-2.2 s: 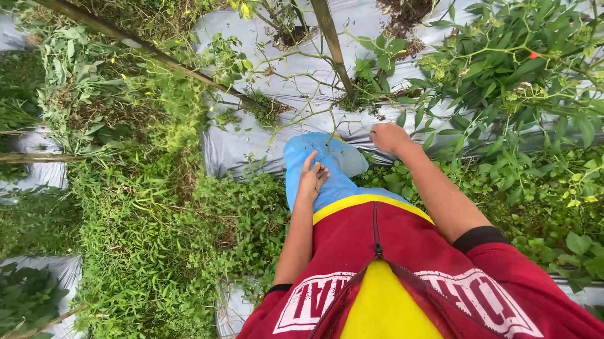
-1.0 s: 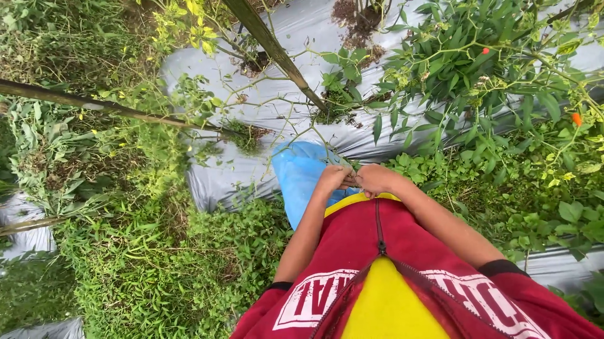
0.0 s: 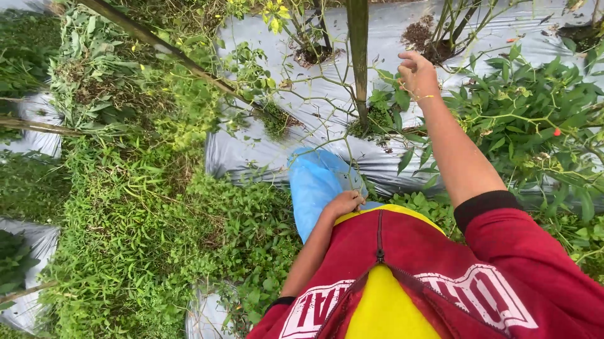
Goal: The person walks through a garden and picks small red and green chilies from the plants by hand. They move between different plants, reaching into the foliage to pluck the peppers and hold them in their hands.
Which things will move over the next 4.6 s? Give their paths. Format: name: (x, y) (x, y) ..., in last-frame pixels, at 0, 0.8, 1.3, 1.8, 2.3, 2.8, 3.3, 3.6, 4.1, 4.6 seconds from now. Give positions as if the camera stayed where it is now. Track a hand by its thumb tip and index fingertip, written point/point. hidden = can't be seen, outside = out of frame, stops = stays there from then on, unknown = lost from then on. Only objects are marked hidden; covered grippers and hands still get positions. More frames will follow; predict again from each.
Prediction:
bunch of small picked chilies: (360, 201) (359, 202) (369, 216) (368, 216) (376, 220) (382, 225) (403, 217) (417, 212) (441, 203) (439, 184)
left hand: (364, 198)/(363, 206) (366, 199)/(365, 204) (376, 209)/(375, 217) (374, 206)/(375, 212) (384, 210)/(384, 217) (390, 216)/(386, 219) (413, 202)/(409, 196) (454, 214)/(448, 194) (456, 212)/(450, 202) (452, 193)/(449, 181)
right hand: (402, 67)/(397, 58) (403, 158)/(399, 164) (433, 233)/(432, 233) (438, 213)/(437, 210) (497, 132)/(479, 129) (480, 147)/(476, 148) (461, 199)/(451, 192) (462, 206)/(456, 198) (464, 211)/(456, 204) (460, 210)/(463, 195)

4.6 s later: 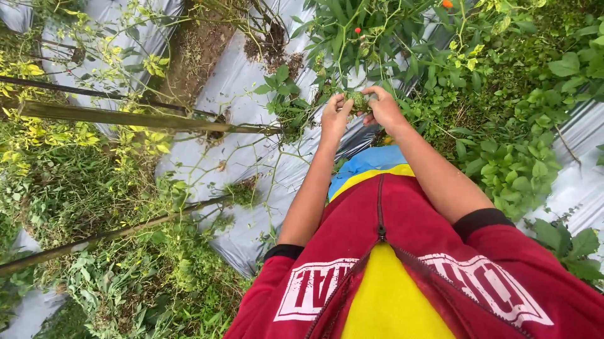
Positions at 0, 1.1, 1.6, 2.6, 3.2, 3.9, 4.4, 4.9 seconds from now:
bunch of small picked chilies: (340, 105) (349, 137) (350, 141) (358, 144) (356, 143) (350, 144) (343, 146) (345, 146)
left hand: (351, 100)/(345, 96) (358, 133)/(356, 128) (359, 139)/(358, 135) (365, 142)/(365, 140) (363, 141)/(364, 140) (357, 142)/(358, 141) (350, 144)/(350, 144) (352, 144)/(351, 145)
right hand: (372, 102)/(362, 92) (395, 84)/(390, 77) (392, 84)/(387, 80) (355, 111)/(349, 102) (347, 120)/(350, 114) (351, 121)/(354, 120) (363, 120)/(363, 118) (382, 101)/(377, 82)

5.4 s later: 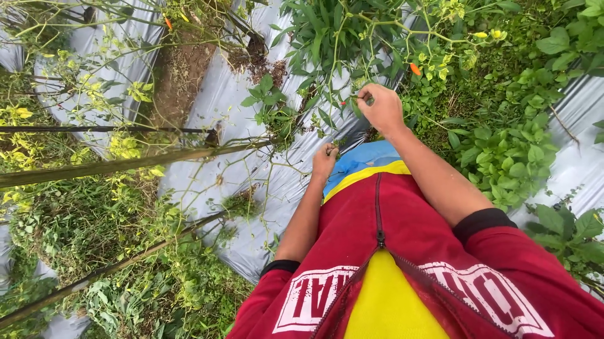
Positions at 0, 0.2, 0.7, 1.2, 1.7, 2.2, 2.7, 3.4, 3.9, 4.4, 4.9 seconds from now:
bunch of small picked chilies: (329, 152) (328, 149) (332, 146) (337, 135) (334, 126) (329, 109) (354, 88) hidden hidden hidden hidden
left hand: (337, 150)/(336, 150) (336, 148)/(334, 148) (339, 143)/(336, 144) (341, 130)/(340, 133) (336, 124)/(331, 122) (330, 103)/(331, 107) (341, 69)/(355, 68) (363, 1)/outside (346, 19)/(347, 16) outside (354, 32)/(369, 25)
right hand: (360, 99)/(360, 95) (369, 95)/(370, 91) (378, 81)/(377, 77) (375, 78)/(378, 77) (331, 46)/(333, 56) outside (335, 23)/(332, 33) (386, 14)/(387, 26) outside/(381, 23) (360, 20)/(357, 40) (365, 49)/(354, 63)

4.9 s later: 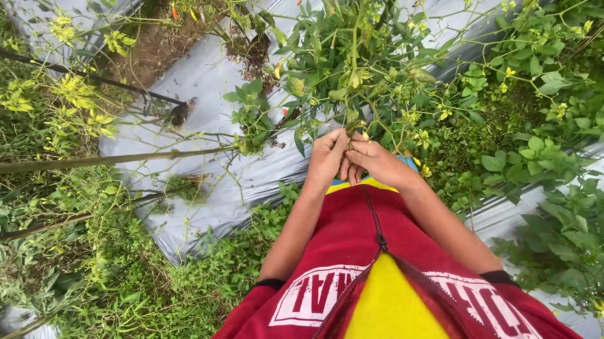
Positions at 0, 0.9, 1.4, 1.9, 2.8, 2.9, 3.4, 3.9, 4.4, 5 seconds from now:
bunch of small picked chilies: hidden hidden hidden hidden hidden hidden (329, 161) (340, 163) (335, 154) (329, 142)
left hand: (345, 134)/(359, 134) (323, 134)/(334, 128) (347, 141)/(357, 138) (340, 141)/(344, 134) (318, 141)/(322, 130) (321, 143)/(326, 133) (343, 158)/(346, 151) (355, 165)/(355, 162) (321, 123)/(325, 120) (336, 145)/(346, 140)
right hand: (348, 152)/(336, 155) (348, 157)/(338, 168) (364, 132)/(361, 158) (356, 144)/(355, 158) (341, 182)/(324, 167) (340, 185)/(329, 173) (372, 135)/(358, 139) (354, 141)/(345, 140) (381, 148)/(372, 156) (386, 147)/(377, 154)

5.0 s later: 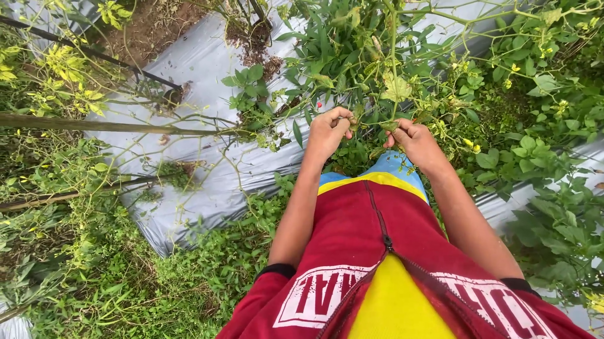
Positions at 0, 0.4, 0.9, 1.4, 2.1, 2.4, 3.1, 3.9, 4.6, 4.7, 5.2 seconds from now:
left hand: (345, 125)/(355, 120) (344, 119)/(360, 123) (377, 66)/(377, 58) (377, 84)/(376, 88) (376, 74)/(372, 83) (373, 95)/(364, 106) (354, 84)/(364, 82) (339, 45)/(337, 50) (382, 13)/(387, 27) outside/(411, 20) (389, 43)/(382, 57)
right hand: (394, 130)/(385, 137) (394, 129)/(385, 141) (397, 132)/(393, 142) (396, 131)/(389, 144) (394, 131)/(387, 142) (393, 137)/(386, 149) (401, 143)/(391, 148) (398, 137)/(391, 143) (407, 115)/(402, 125) (407, 113)/(397, 121) (462, 80)/(437, 79)

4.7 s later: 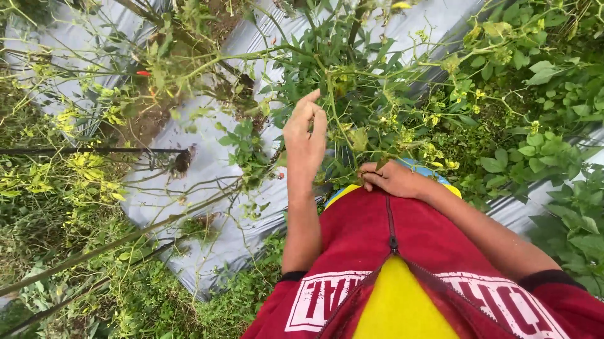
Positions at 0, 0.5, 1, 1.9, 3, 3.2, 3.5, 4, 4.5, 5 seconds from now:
bunch of small picked chilies: hidden hidden hidden hidden (411, 114) (405, 116) (405, 116) (399, 113) (406, 125) (410, 132)
dried brown chili: hidden hidden hidden (433, 2) (473, 96) (462, 105) (468, 113) (475, 141) hidden hidden
left hand: (318, 112)/(324, 126) (328, 124)/(325, 135) (336, 136)/(337, 132) (400, 136)/(405, 137) (423, 106)/(426, 100) (415, 108)/(419, 101) (416, 107)/(422, 101) (409, 104)/(416, 102) (417, 116)/(424, 113) (419, 124)/(429, 121)
right hand: (364, 174)/(357, 183) (394, 156)/(374, 153) (418, 32)/outside (402, 19)/(395, 8) (454, 107)/(452, 102) (445, 121)/(446, 112) (449, 130)/(451, 121) (455, 159)/(458, 151) (463, 94)/(451, 85) (448, 103)/(446, 100)

